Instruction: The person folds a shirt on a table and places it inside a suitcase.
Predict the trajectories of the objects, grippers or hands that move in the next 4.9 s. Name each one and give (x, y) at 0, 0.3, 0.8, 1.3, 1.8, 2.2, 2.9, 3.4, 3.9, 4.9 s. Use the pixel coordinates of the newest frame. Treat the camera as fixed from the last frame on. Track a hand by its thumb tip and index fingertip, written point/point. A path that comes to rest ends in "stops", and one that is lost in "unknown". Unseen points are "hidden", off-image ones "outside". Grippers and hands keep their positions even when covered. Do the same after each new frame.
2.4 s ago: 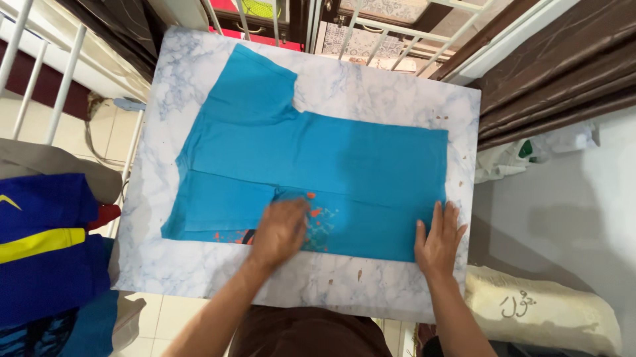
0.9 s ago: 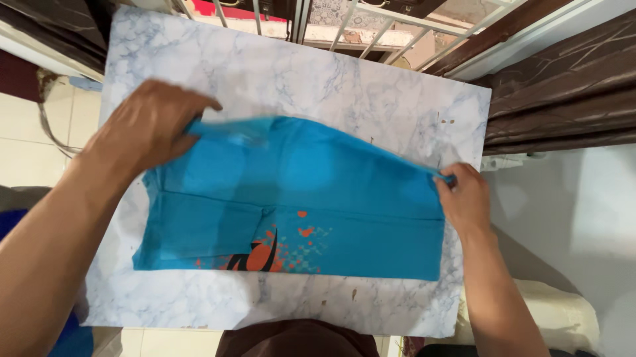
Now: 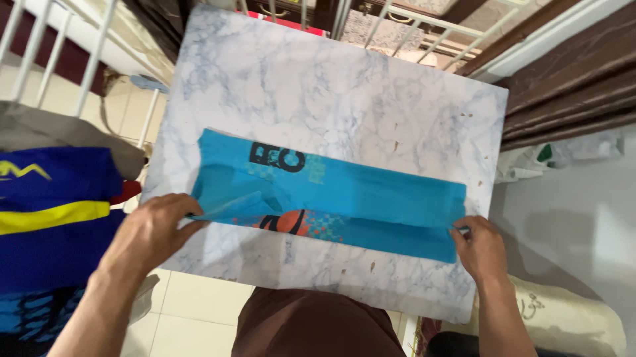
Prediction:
turquoise printed T-shirt: (326, 196) (326, 199) (325, 196) (325, 194) (323, 193) (323, 193) (303, 200) (288, 204) (301, 193) (308, 193)
left hand: (203, 225)/(196, 214) (209, 230)/(212, 213) (213, 129)/(197, 138) (234, 131)/(223, 117) (267, 154)/(247, 124) (236, 144)/(214, 116) (204, 242)/(200, 233) (193, 226)/(191, 219) (216, 143)/(201, 145) (217, 150)/(208, 136)
right hand: (452, 230)/(457, 224) (447, 246)/(450, 242) (465, 194)/(470, 196) (447, 183)/(458, 174) (348, 187)/(362, 159) (429, 200)/(451, 181) (247, 223)/(250, 214) (258, 231)/(261, 224) (270, 158)/(278, 158) (267, 157)/(276, 157)

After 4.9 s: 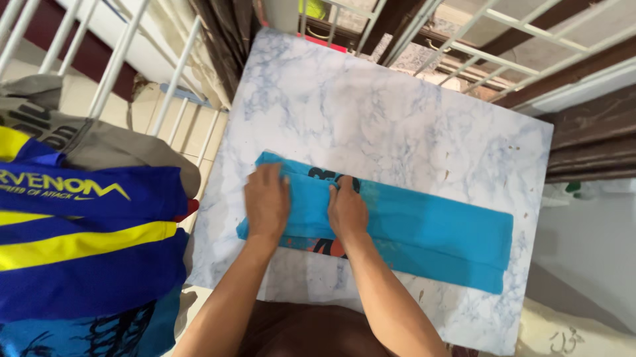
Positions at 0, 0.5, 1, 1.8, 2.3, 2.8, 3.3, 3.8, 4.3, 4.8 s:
turquoise printed T-shirt: (378, 223) (377, 222) (380, 222) (381, 223) (380, 225) (381, 226) (381, 226) (381, 226) (374, 222) (384, 237)
left hand: (289, 178)/(282, 164) (279, 175)/(269, 177) (281, 172)/(269, 179) (272, 161)/(258, 167) (276, 164)/(270, 153) (300, 188)/(289, 158) (298, 188)/(285, 157) (321, 212)/(307, 180) (416, 264)/(418, 242) (426, 241)/(422, 225)
right hand: (331, 185)/(339, 185) (332, 187)/(340, 186) (334, 186)/(341, 186) (334, 185)/(342, 186) (332, 186)/(343, 182) (331, 204)/(351, 179) (452, 226)/(475, 211) (497, 255)/(518, 249) (490, 253)/(495, 258) (475, 245)/(487, 226)

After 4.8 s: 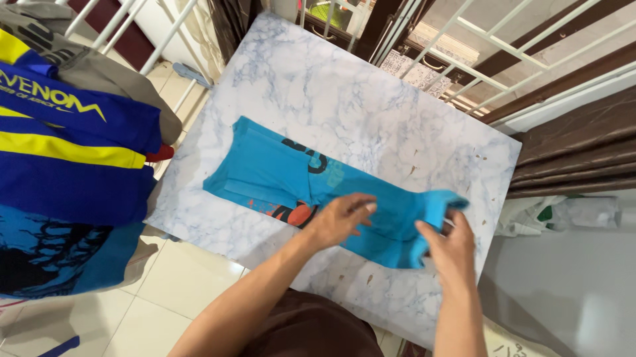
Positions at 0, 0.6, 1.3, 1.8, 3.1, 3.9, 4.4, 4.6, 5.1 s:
turquoise printed T-shirt: (333, 196) (280, 171) (280, 176) stops
left hand: (372, 208)/(374, 198) (266, 150)/(264, 143) (240, 144)/(225, 147) (240, 143)/(230, 124) (263, 171)/(271, 145) (275, 157)/(278, 132) (293, 187)/(296, 162) (284, 186)/(289, 158) (256, 174)/(256, 141)
right hand: (418, 224)/(434, 210) (287, 215)/(294, 203) (299, 188)/(321, 167) (300, 181)/(322, 162) (319, 182)/(340, 166) (320, 176)/(342, 162) (293, 187)/(306, 166) (300, 188)/(321, 169) (313, 202)/(340, 183)

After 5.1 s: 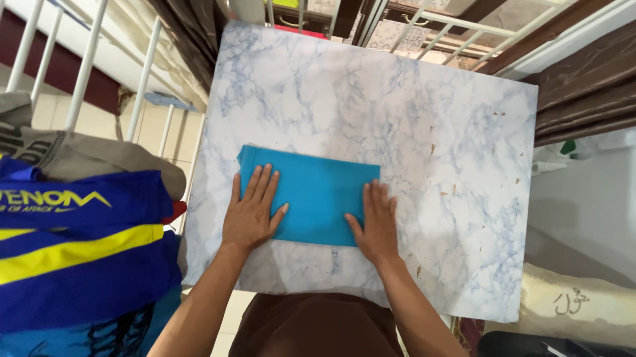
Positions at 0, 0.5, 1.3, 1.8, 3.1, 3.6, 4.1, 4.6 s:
turquoise printed T-shirt: (306, 197) (302, 198) (470, 243) (375, 230) (368, 205) (369, 211) stops
left hand: (286, 204)/(275, 170) (315, 210)/(291, 178) (448, 221)/(467, 228) (303, 201)/(317, 205) (318, 204)/(301, 207) (316, 218)/(297, 215) stops
right hand: (349, 212)/(370, 185) (366, 210)/(374, 211) (478, 240)/(477, 242) (316, 278)/(323, 271) (421, 224)/(430, 220) (430, 246)/(439, 241) (434, 228)/(439, 229) (435, 189)/(440, 193)

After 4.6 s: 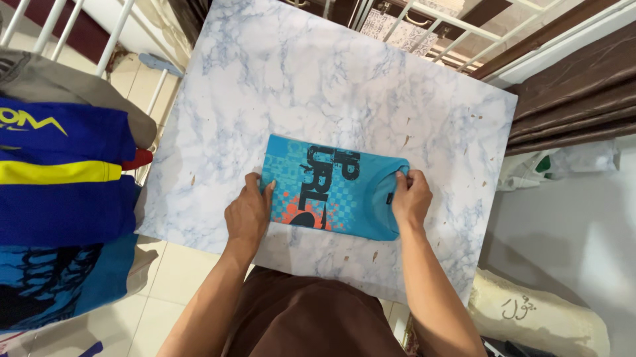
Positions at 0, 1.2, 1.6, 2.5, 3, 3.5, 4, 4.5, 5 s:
left hand: (272, 183)/(255, 178) (352, 184)/(347, 156) (329, 172)/(324, 143) (313, 190)/(308, 160) (285, 179)/(270, 148) (294, 161)/(287, 132) (296, 162)/(287, 133) (296, 181)/(291, 151) (323, 201)/(320, 171)
right hand: (399, 173)/(404, 178) (362, 181)/(375, 157) (362, 180)/(375, 157) (336, 199)/(344, 173) (337, 196)/(347, 171) (327, 175)/(338, 148) (334, 177)/(346, 151) (338, 201)/(349, 174) (326, 202)/(332, 179)

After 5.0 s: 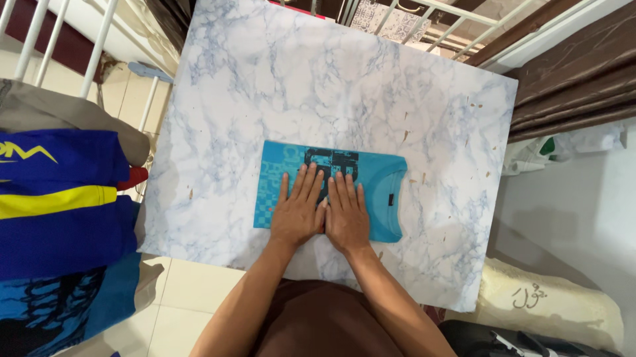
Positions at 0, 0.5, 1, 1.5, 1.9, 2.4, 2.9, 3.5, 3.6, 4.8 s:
left hand: (324, 203)/(319, 172) (291, 200)/(280, 170) (315, 207)/(306, 176) (358, 213)/(357, 196) (402, 201)/(398, 206) (400, 198)/(396, 203) (393, 198)/(387, 199) (392, 204)/(384, 191) (391, 205)/(382, 191) (299, 183)/(285, 155)
right hand: (328, 203)/(333, 179) (351, 212)/(359, 186) (339, 212)/(341, 188) (390, 212)/(405, 204) (402, 210)/(403, 208) (401, 204)/(405, 205) (402, 203)/(403, 204) (395, 202)/(405, 209) (392, 201)/(401, 207) (355, 190)/(363, 165)

